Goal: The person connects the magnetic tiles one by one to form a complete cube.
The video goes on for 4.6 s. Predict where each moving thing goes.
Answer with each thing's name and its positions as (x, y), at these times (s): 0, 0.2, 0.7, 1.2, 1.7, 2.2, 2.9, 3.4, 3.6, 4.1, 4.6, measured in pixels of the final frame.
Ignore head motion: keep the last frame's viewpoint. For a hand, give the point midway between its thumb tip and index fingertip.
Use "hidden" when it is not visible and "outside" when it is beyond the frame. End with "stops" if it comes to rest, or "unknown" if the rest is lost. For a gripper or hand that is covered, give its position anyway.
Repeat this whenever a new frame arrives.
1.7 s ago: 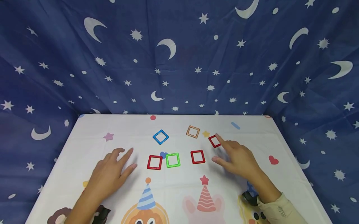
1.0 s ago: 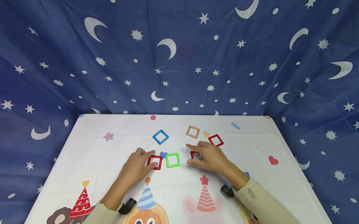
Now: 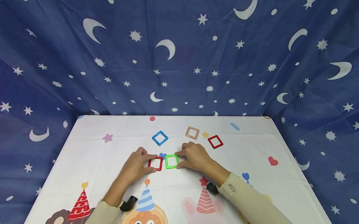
red square magnetic tile: (155, 164) (157, 164) (157, 163) (163, 166) (165, 167) (166, 169) (167, 168) (170, 165) stops
green square magnetic tile: (172, 161) (172, 161) (173, 160) (176, 156) (180, 157) (175, 160) (173, 160) (174, 156) stops
left hand: (156, 162) (158, 163) (156, 162) (163, 166) (160, 169) (163, 169) (164, 171) (166, 167) stops
right hand: (176, 161) (176, 161) (177, 161) (181, 160) (183, 158) (178, 160) (174, 160) (175, 155) stops

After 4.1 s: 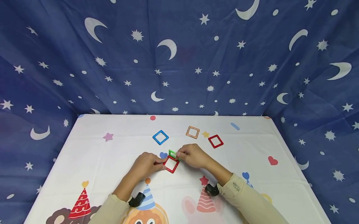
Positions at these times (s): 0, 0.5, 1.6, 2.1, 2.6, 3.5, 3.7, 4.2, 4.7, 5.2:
red square magnetic tile: hidden hidden hidden hidden (197, 157) (196, 159) (194, 155) (190, 150) (184, 146) (178, 151)
left hand: (166, 163) (166, 164) (166, 154) (165, 156) stops
right hand: (176, 156) (177, 155) (173, 153) (171, 150) (189, 149) (198, 155) (198, 153) (196, 150) (188, 148) (180, 151)

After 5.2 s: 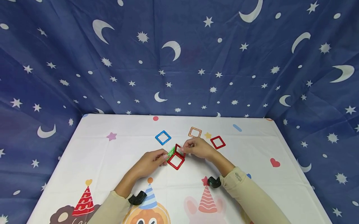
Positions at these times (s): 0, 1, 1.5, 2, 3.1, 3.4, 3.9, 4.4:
green square magnetic tile: (172, 153) (171, 157) (167, 163) stops
red square magnetic tile: (180, 151) (179, 152) (172, 153) stops
blue square magnetic tile: (163, 138) (163, 138) (163, 138) (163, 138) (163, 138) (163, 138) (167, 136) (178, 138)
right hand: (182, 152) (180, 152) (174, 151) (174, 151) (166, 133) (166, 135) (172, 136) (181, 139)

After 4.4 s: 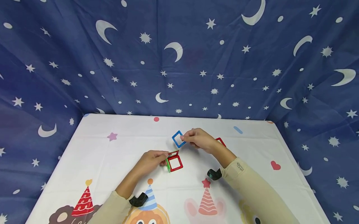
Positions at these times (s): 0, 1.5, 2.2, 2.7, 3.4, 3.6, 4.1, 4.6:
blue square magnetic tile: (179, 139) (181, 156) (181, 156) (181, 156) (175, 150) stops
right hand: (181, 140) (182, 161) (182, 162) (182, 162) (178, 150) stops

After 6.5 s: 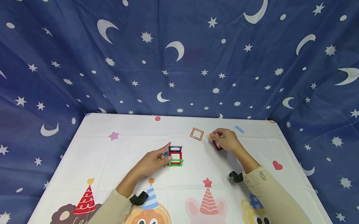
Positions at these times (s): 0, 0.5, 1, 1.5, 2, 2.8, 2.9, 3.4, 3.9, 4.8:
red square magnetic tile: (218, 144) (220, 144) (219, 145) (213, 144) (197, 150) (184, 155) stops
right hand: (210, 135) (223, 140) (222, 145) (213, 144) (199, 150) (185, 156) (184, 156) (182, 156) (182, 155) (183, 161)

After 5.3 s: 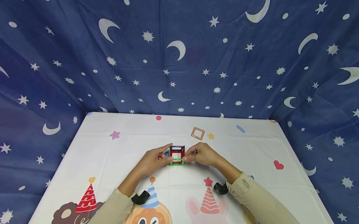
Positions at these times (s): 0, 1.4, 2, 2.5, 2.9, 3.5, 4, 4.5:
orange square magnetic tile: (198, 133) (197, 133) (191, 136) (181, 141) (178, 146) (178, 151) stops
right hand: (183, 160) (201, 131) (197, 136) (184, 138) (180, 141) (179, 146) (178, 147) (182, 155)

